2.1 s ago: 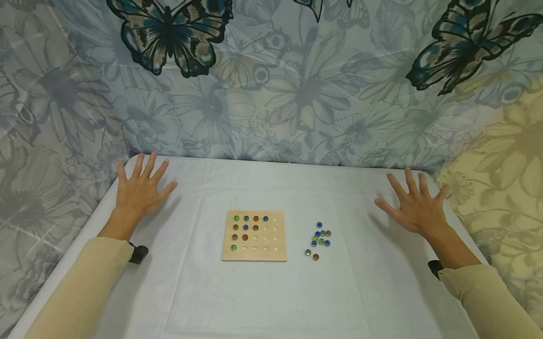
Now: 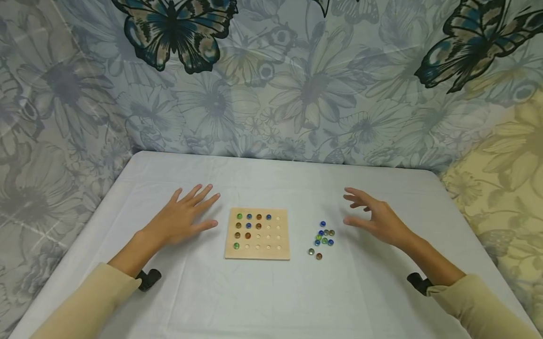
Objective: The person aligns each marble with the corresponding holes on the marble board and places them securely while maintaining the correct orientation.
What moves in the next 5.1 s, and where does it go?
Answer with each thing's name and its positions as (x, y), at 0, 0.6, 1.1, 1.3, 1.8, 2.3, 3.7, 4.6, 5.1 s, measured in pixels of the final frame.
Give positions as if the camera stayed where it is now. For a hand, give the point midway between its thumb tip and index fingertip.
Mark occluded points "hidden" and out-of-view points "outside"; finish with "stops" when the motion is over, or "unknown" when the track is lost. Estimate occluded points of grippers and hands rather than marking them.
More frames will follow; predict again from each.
amber marble: (332, 233) (332, 233) (332, 232) (332, 232) (332, 232) (328, 224) (281, 215) (279, 217) (278, 218)
left hand: (224, 208) (237, 227) (240, 230) unknown
right hand: (352, 205) (341, 228) (338, 231) (338, 231) (338, 230) (335, 222) (289, 213) (287, 212) (316, 212)

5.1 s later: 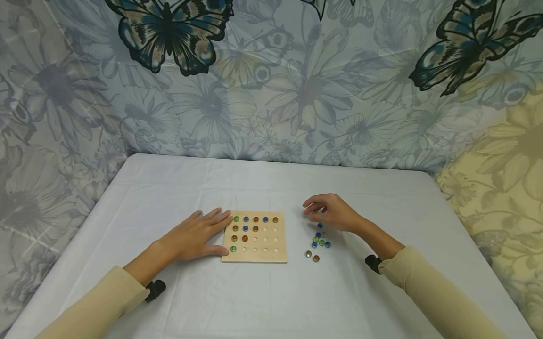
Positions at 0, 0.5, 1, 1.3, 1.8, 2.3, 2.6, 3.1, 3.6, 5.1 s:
blue marble: (320, 225) (320, 225) (319, 226) (319, 225) (314, 222) (295, 219) (285, 222) (276, 227) stops
right hand: (313, 214) (325, 222) (325, 223) (325, 223) (318, 220) (300, 218) (290, 221) (280, 227) (279, 228) (326, 230)

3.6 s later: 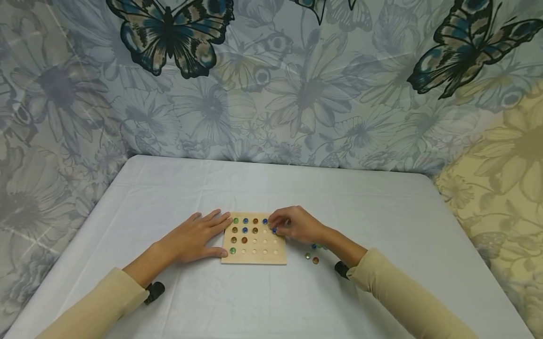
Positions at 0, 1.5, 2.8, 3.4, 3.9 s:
clear marble: (323, 236) (323, 236) (322, 235) (311, 224) (292, 219)
right hand: (278, 229) (326, 231) (328, 233) (316, 220) (297, 217)

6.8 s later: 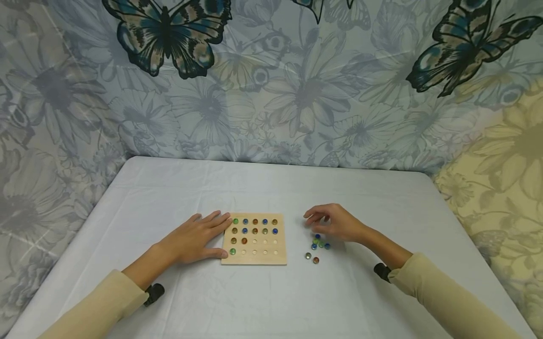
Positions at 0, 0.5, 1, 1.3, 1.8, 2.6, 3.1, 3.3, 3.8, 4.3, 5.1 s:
blue marble: (317, 236) (317, 236) (318, 236) (318, 236) (318, 236) (306, 229) (288, 230) (281, 233) (275, 238) stops
right hand: (315, 226) (324, 232) (324, 234) (323, 235) (323, 234) (310, 228) (292, 229) (286, 231) (279, 237) (279, 239) (295, 227)

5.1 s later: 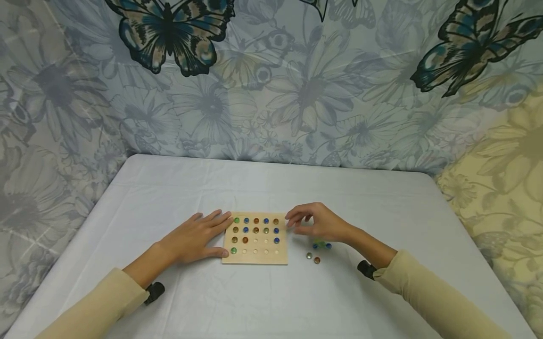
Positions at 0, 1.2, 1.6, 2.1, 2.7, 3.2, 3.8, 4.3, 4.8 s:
blue marble: (328, 246) (328, 246) (328, 246) (329, 245) (319, 237) (300, 237) (282, 243) (277, 248) (277, 250)
right hand: (296, 227) (332, 242) (333, 244) (333, 243) (323, 236) (304, 235) (285, 243) (280, 249) (280, 250)

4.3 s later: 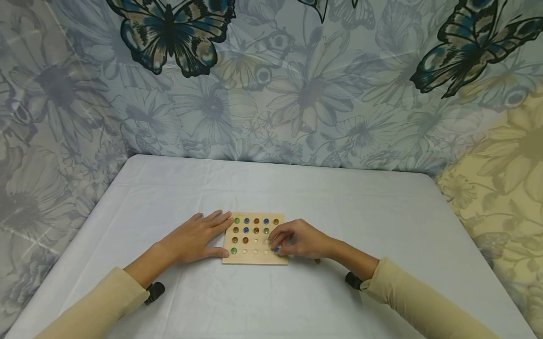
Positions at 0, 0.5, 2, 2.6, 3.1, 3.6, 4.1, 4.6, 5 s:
green marble: hidden hidden (323, 245) (323, 245) (323, 244) (321, 237) (305, 235) (288, 235) (277, 237)
right hand: (280, 250) (280, 250) (328, 242) (328, 244) (328, 243) (326, 236) (310, 232) (292, 232) (281, 235)

